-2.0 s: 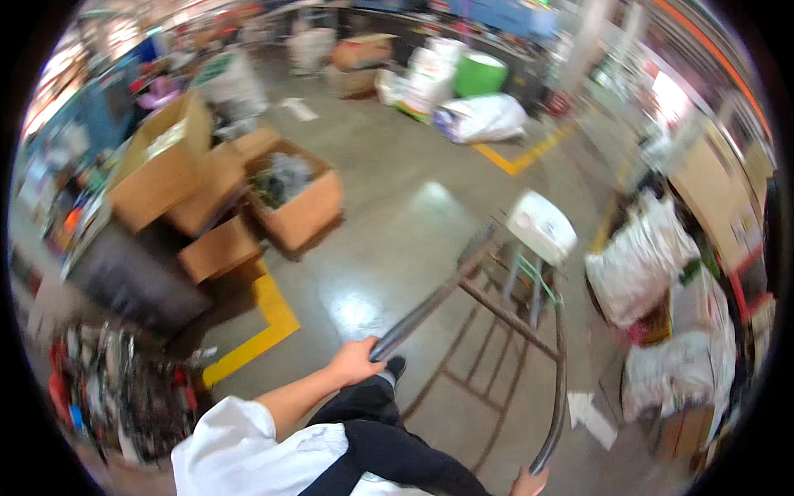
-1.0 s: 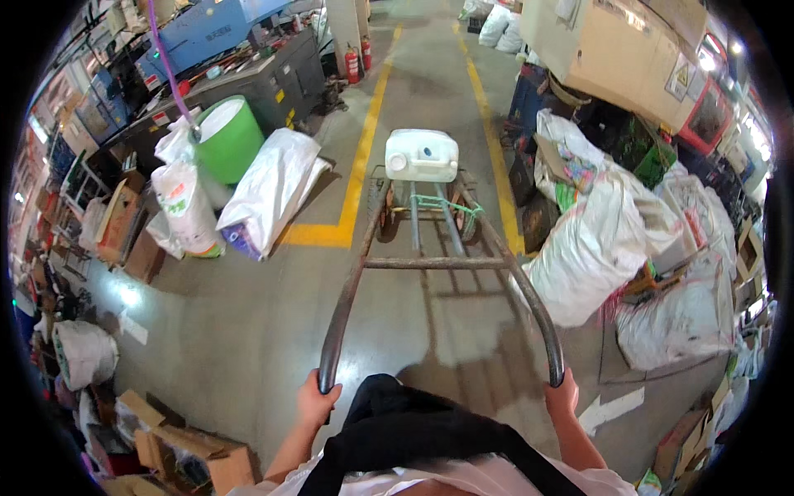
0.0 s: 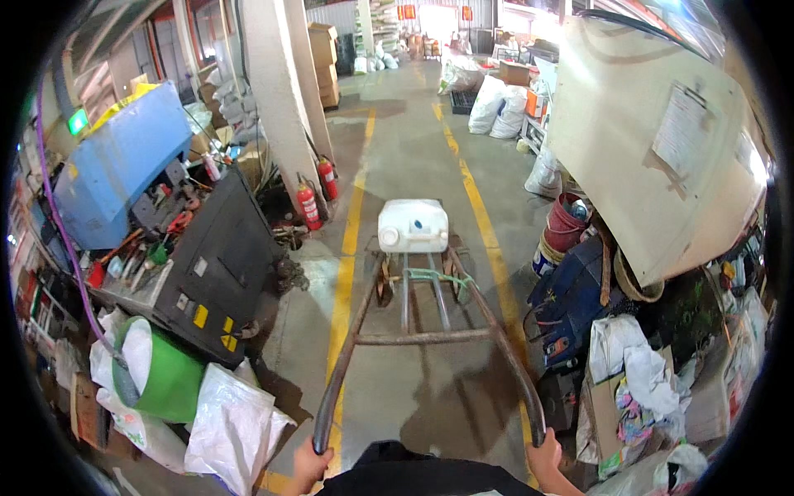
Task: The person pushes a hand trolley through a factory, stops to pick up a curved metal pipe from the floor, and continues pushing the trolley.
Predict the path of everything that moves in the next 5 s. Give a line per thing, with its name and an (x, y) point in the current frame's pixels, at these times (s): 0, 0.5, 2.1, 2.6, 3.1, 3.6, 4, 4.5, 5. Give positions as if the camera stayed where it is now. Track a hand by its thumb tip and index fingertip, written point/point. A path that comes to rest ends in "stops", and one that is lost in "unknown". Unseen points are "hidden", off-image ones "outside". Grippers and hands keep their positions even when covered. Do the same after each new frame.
metal hand trolley with white jerrycan: (422, 310) (413, 187) (407, 83) (404, 75) (406, 68) (406, 63) (407, 59) (410, 57) (417, 56)
left hand: (332, 451)/(319, 446) (352, 272)/(338, 261) (381, 97)/(382, 96) (386, 85)/(384, 86) (387, 80)/(388, 79) (392, 73)/(394, 72) (392, 67)/(393, 66) (396, 64)/(397, 63) (404, 62)/(405, 61)
right hand: (531, 446)/(545, 438) (496, 280)/(509, 273) (431, 99)/(436, 99) (429, 85)/(432, 84) (424, 74)/(429, 72) (404, 39)/(406, 35) (406, 37)/(407, 34) stops

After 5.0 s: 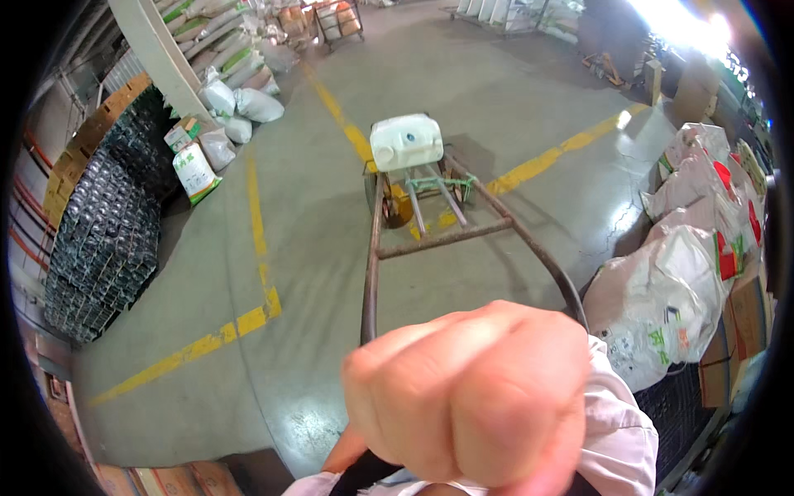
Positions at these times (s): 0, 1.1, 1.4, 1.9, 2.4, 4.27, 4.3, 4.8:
metal hand trolley with white jerrycan: (435, 216) (384, 42) (385, 31) (397, 23) (402, 14) outside stops
left hand: (382, 370)/(381, 353) (344, 81)/(348, 73) (348, 62)/(349, 52) (372, 41)/(370, 34) (380, 30)/(378, 24) outside stops
right hand: outside/(511, 473) (437, 68)/(445, 64) (425, 51)/(433, 48) (439, 39)/(445, 38) (432, 26)/(437, 25) outside outside outside

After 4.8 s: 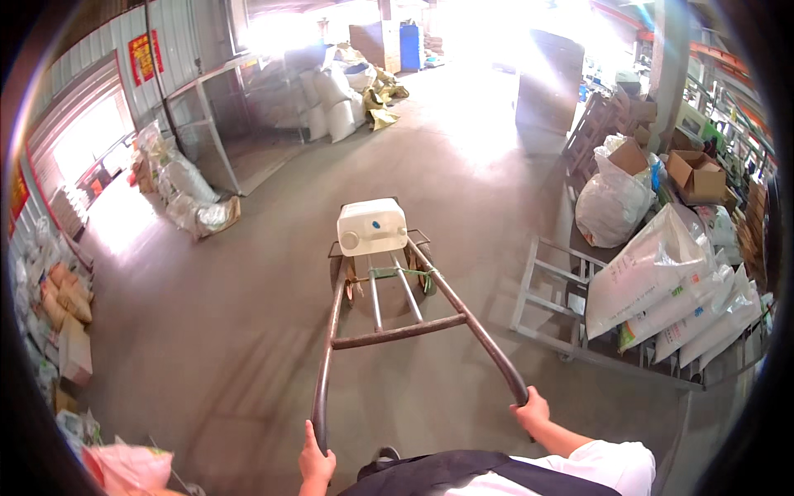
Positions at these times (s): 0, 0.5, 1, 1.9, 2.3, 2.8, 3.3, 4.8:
metal hand trolley with white jerrycan: (392, 304) (363, 186) (365, 137) (397, 88) (409, 84) (424, 77) (435, 71) (461, 64)
left hand: (330, 452)/(304, 421) (293, 276)/(283, 250) (304, 184)/(301, 168) (357, 104)/(355, 98) (376, 95)/(375, 90) (396, 84)/(395, 80) (412, 74)/(410, 74) (444, 66)/(442, 64)
right hand: (511, 405)/(525, 396) (442, 268)/(455, 262) (407, 187)/(417, 186) (419, 109)/(425, 110) (429, 102)/(434, 102) (441, 92)/(445, 92) (449, 84)/(453, 84) (471, 69)/(473, 70)

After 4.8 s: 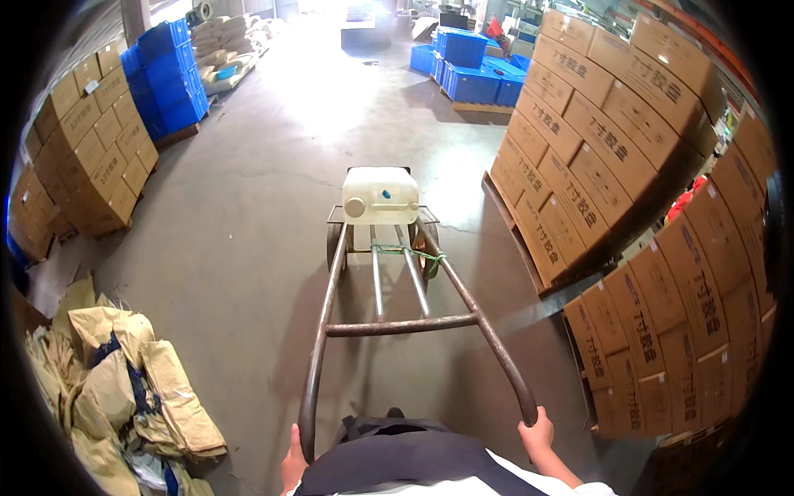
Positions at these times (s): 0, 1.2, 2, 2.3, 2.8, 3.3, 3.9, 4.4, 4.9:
metal hand trolley with white jerrycan: (397, 291) (388, 73) (383, 48) (381, 39) (378, 32) (377, 25) (385, 20) (396, 17) (405, 17)
left hand: (318, 461)/(289, 428) (358, 98)/(348, 89) (362, 63)/(354, 60) (361, 50)/(355, 48) (359, 41)/(355, 39) (354, 31)/(352, 29) (361, 25)/(361, 23) (376, 21)/(376, 18) (389, 20)/(389, 18)
right hand: (526, 425)/(537, 417) (452, 109)/(458, 109) (423, 65)/(425, 65) (414, 53)/(417, 53) (403, 43)/(406, 43) (390, 35)/(395, 37) (389, 29)/(392, 30) (401, 25)/(403, 26) (414, 25)/(416, 25)

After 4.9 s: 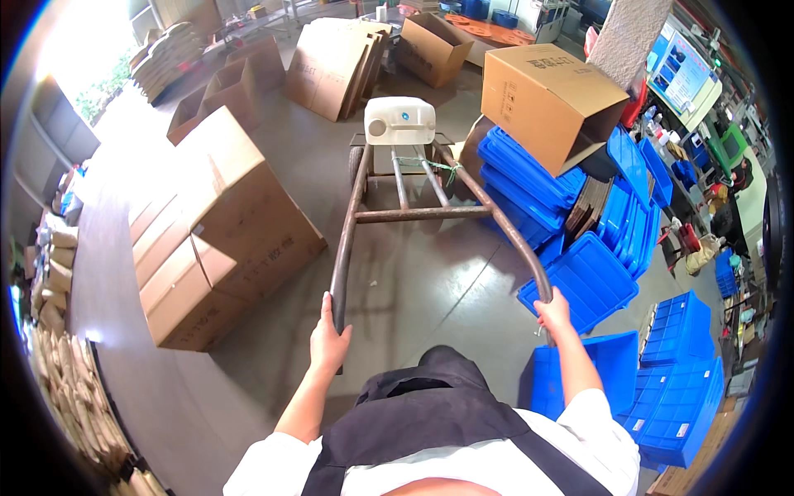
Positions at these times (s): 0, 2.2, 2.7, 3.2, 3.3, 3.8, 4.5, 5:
metal hand trolley with white jerrycan: (417, 191) (339, 21) (351, 33) (370, 33) (377, 32) (406, 25) (409, 21) (407, 29)
left hand: (349, 330)/(324, 294) (293, 31)/(304, 22) (285, 47)/(296, 37) (305, 47)/(315, 37) (311, 46)/(321, 36) (344, 37)/(353, 28) (354, 31)/(363, 24) (337, 36)/(346, 28)
right hand: (539, 303)/(545, 295) (305, 52)/(318, 59) (301, 80)/(315, 85) (332, 80)/(344, 85) (342, 78)/(355, 84) (386, 60)/(395, 65) (386, 53)/(392, 55) (369, 64)/(379, 70)

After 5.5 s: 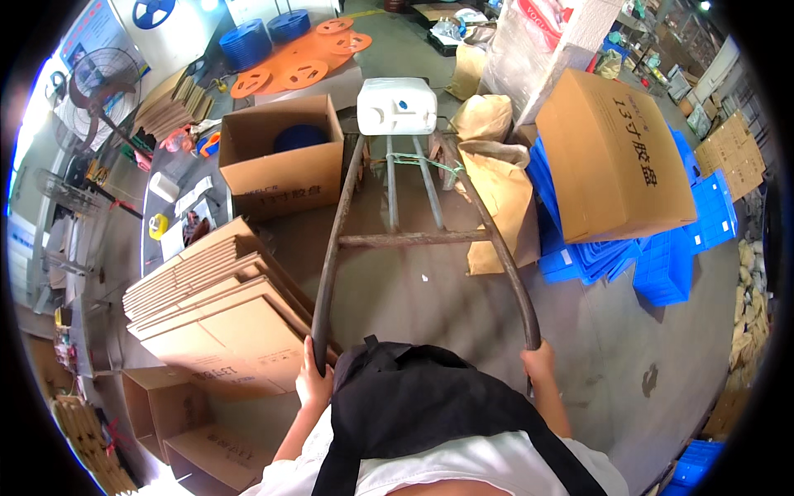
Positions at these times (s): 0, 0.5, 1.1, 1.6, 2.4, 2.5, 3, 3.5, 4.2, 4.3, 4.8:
metal hand trolley with white jerrycan: (411, 206) (374, 138) (372, 82) (385, 53) (438, 29) (437, 25) (426, 11) outside outside outside outside
left hand: (327, 367)/(303, 336) (266, 245)/(258, 211) (246, 163)/(247, 134) (287, 112)/(290, 88) (400, 77)/(386, 58) (402, 70)/(389, 53) (410, 47)/(392, 37) (396, 22)/(382, 15) outside outside outside
right hand: (526, 353)/(531, 347) (450, 272)/(461, 265) (417, 196)/(431, 196) (447, 139)/(456, 139) (527, 86)/(531, 85) (525, 78)/(530, 77) (514, 53)/(520, 48) (490, 27)/(496, 24) outside outside outside

